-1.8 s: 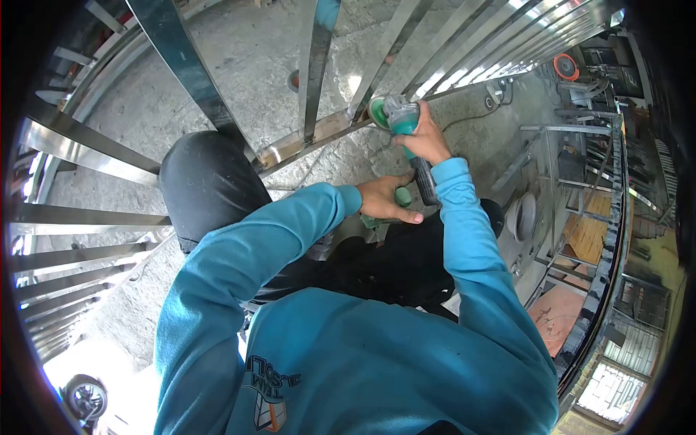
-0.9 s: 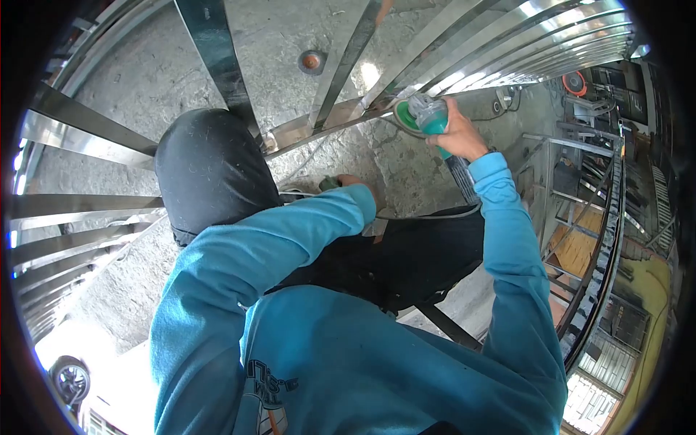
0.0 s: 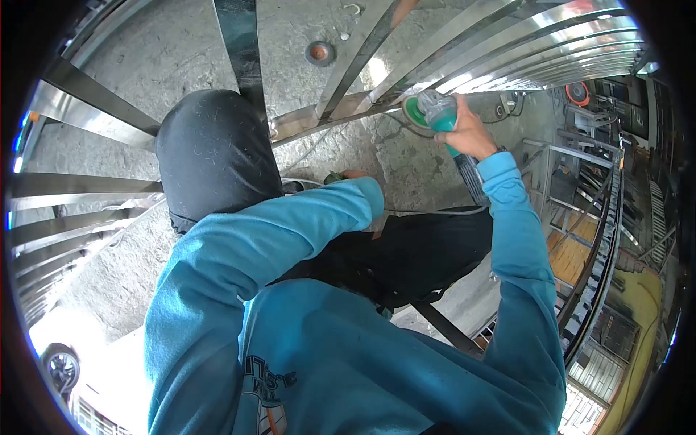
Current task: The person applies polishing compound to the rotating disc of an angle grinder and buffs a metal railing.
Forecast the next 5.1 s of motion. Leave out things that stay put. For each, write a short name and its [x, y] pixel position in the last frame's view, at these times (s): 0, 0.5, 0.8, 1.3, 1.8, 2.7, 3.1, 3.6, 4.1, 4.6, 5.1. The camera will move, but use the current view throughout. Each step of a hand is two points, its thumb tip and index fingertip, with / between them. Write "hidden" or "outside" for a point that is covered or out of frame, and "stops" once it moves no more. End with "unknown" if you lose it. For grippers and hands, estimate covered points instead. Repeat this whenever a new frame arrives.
teal and black angle grinder: [452, 144] [438, 136] [450, 143] [438, 137] [446, 144] [432, 135] [461, 155] [431, 136] [426, 136] [423, 135] [448, 165]
left hand: [355, 210]/[356, 202] [348, 205]/[347, 197] [354, 209]/[347, 202] [352, 208]/[352, 200] [352, 202]/[349, 195] [352, 206]/[351, 198] [362, 209]/[362, 199] [365, 204]/[355, 195] [359, 201]/[357, 195] [355, 201]/[353, 193] [371, 211]/[374, 193]
right hand: [440, 136]/[455, 94] [423, 130]/[440, 88] [439, 142]/[450, 97] [424, 129]/[439, 88] [433, 137]/[446, 92] [416, 122]/[441, 92] [447, 145]/[470, 115] [415, 127]/[442, 101] [413, 118]/[445, 105] [410, 117]/[444, 105] [440, 146]/[457, 137]

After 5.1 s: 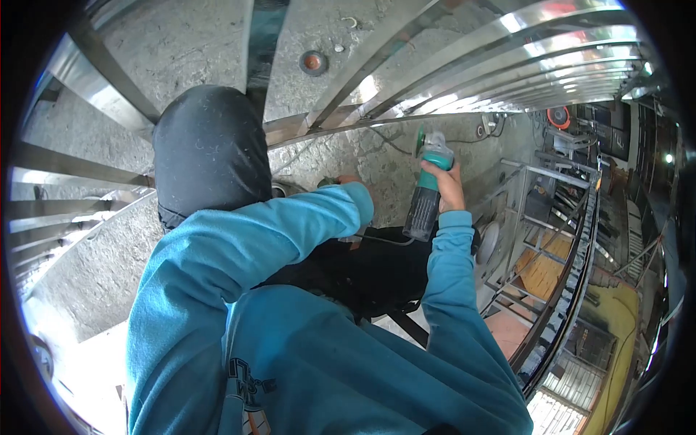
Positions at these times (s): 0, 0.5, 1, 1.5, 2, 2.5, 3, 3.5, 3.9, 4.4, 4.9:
teal and black angle grinder: [430, 181] [412, 194] [428, 193] [438, 194] [436, 195] [433, 182] [437, 185] [449, 175] [446, 179] [441, 182] [433, 176]
green polishing compound block: [327, 182] [361, 182] [402, 183] [470, 204] [516, 62] [473, 36] [465, 188] [428, 201] [426, 197] [421, 193] [463, 172]
left hand: [353, 221]/[356, 204] [386, 234]/[404, 195] [402, 223]/[413, 193] [471, 226]/[481, 191] [614, 86]/outside [515, 69]/outside [468, 207]/[476, 174] [427, 224]/[445, 199] [416, 214]/[441, 197] [409, 211]/[437, 197] [459, 184]/[469, 166]
right hand: [423, 162]/[439, 154] [423, 176]/[419, 175] [433, 174]/[426, 171] [458, 181]/[445, 178] [451, 183]/[442, 180] [445, 172]/[438, 171] [452, 177]/[437, 166] [455, 167]/[440, 154] [450, 167]/[442, 158] [447, 166]/[442, 162] [445, 163]/[447, 164]

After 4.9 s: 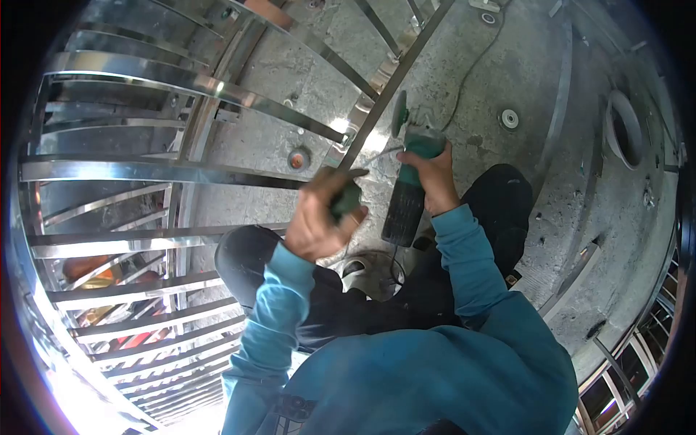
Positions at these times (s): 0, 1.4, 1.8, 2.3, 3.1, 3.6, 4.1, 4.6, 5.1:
teal and black angle grinder: [411, 175] [388, 181] [405, 169] [418, 166] [436, 164] [424, 147] [402, 155] [385, 155] [391, 156]
green polishing compound block: [346, 199] [344, 135] [321, 147] [388, 201] [400, 192] [397, 194] [394, 197] [391, 199] [399, 197]
left hand: [357, 213]/[361, 173] [358, 130]/[333, 115] [293, 108]/[318, 110] [392, 236]/[394, 186] [406, 219]/[414, 188] [415, 211]/[419, 192] [418, 232]/[421, 212] [417, 228]/[419, 191] [427, 218]/[422, 190]
right hand: [400, 155]/[426, 136] [372, 182]/[399, 140] [394, 153]/[431, 128] [418, 139]/[424, 133] [450, 132]/[440, 140] [433, 139]/[424, 145] [402, 140]/[406, 146] [379, 141]/[384, 151] [376, 145]/[382, 154]

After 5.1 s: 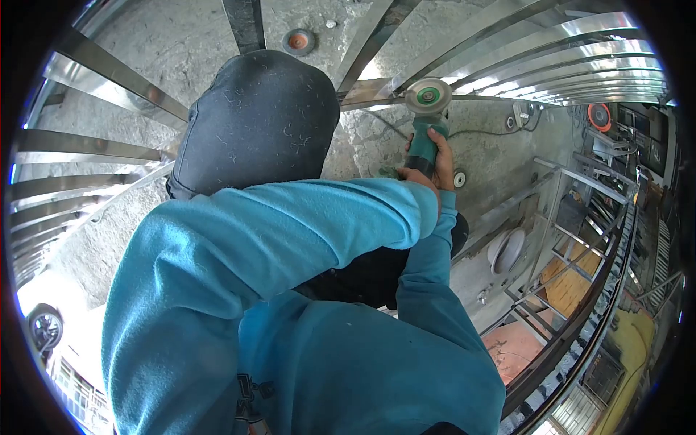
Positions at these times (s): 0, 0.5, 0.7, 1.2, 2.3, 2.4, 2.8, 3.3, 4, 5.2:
teal and black angle grinder: [423, 144] [425, 143] [420, 146] [421, 144] [434, 142] [440, 143] [443, 138] [442, 138] [449, 137] [450, 134]
left hand: [403, 209]/[411, 184] [394, 204]/[395, 183] [393, 214]/[398, 193] [399, 211]/[409, 193] [416, 204]/[438, 183] [422, 202]/[446, 181] [423, 199]/[455, 175] [425, 200]/[454, 175] [432, 197]/[468, 177] [419, 205]/[466, 173]
right hand: [429, 129]/[414, 133] [431, 129]/[418, 134] [426, 133]/[414, 139] [425, 130]/[411, 133] [435, 123]/[431, 125] [438, 121]/[435, 123] [439, 116]/[435, 120] [436, 117]/[434, 120] [438, 115]/[443, 113] [440, 114]/[442, 116]

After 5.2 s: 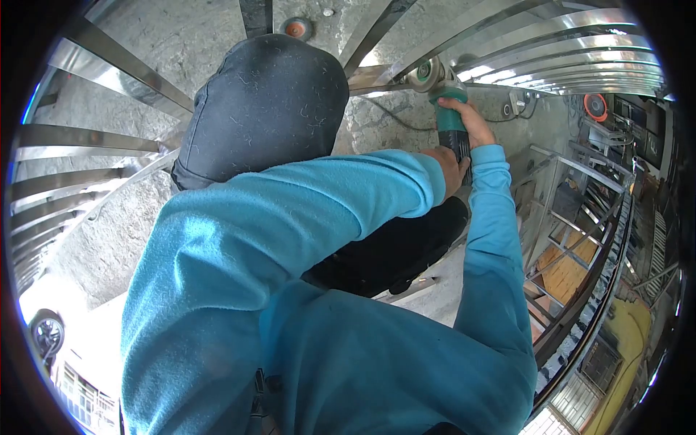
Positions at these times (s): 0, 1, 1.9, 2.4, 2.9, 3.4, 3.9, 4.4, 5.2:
teal and black angle grinder: [449, 120] [448, 153] [431, 144] [456, 147] [473, 154] [500, 187] [533, 202] [569, 206] [510, 125]
green polishing compound block: hidden hidden [378, 163] [447, 135] [552, 100] [555, 47] [553, 33] [566, 34] [549, 55]
left hand: [420, 190]/[466, 158] [410, 205]/[435, 194] [403, 193]/[427, 182] [405, 196]/[450, 177] [574, 113]/[591, 50] [596, 63]/[577, 5] [591, 66]/[561, 0] [590, 79]/[567, 1] [581, 86]/outside
right hand: [439, 100]/[441, 102] [454, 137]/[439, 137] [431, 123]/[423, 117] [456, 128]/[441, 124] [498, 153]/[482, 141] [521, 192]/[510, 178] [556, 201]/[547, 196] [587, 194]/[581, 192] [509, 115]/[508, 102]

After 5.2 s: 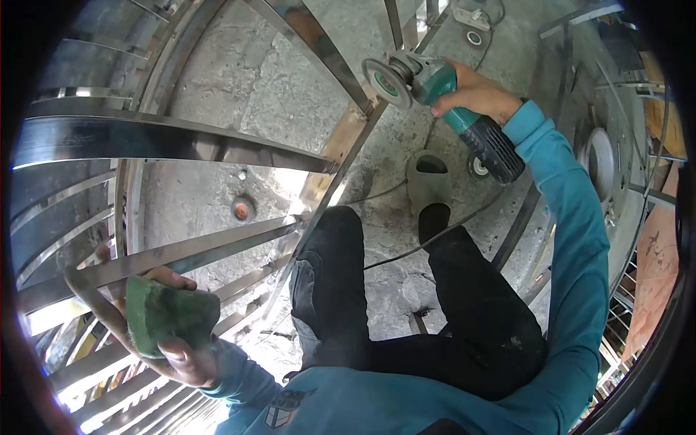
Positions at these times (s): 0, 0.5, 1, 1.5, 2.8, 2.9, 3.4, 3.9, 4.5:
teal and black angle grinder: [456, 112] [437, 108] [439, 112] [440, 111] [439, 118] [439, 119] [493, 150] [504, 164] [492, 162]
green polishing compound block: [171, 315] [418, 241] [465, 191] [472, 186] [470, 187] [468, 190] [468, 195] [460, 203] [440, 125]
left hand: [175, 349]/[83, 264] [442, 250]/[413, 189] [482, 204]/[436, 138] [495, 199]/[438, 130] [493, 202]/[441, 138] [491, 202]/[442, 140] [481, 226]/[487, 175] [477, 222]/[485, 186] [442, 94]/[437, 99]
right hand: [434, 111]/[426, 77] [411, 107]/[412, 63] [417, 107]/[414, 66] [417, 106]/[415, 69] [417, 106]/[417, 75] [417, 114]/[417, 82] [498, 128]/[483, 134] [515, 145]/[495, 147] [495, 144]/[511, 136]

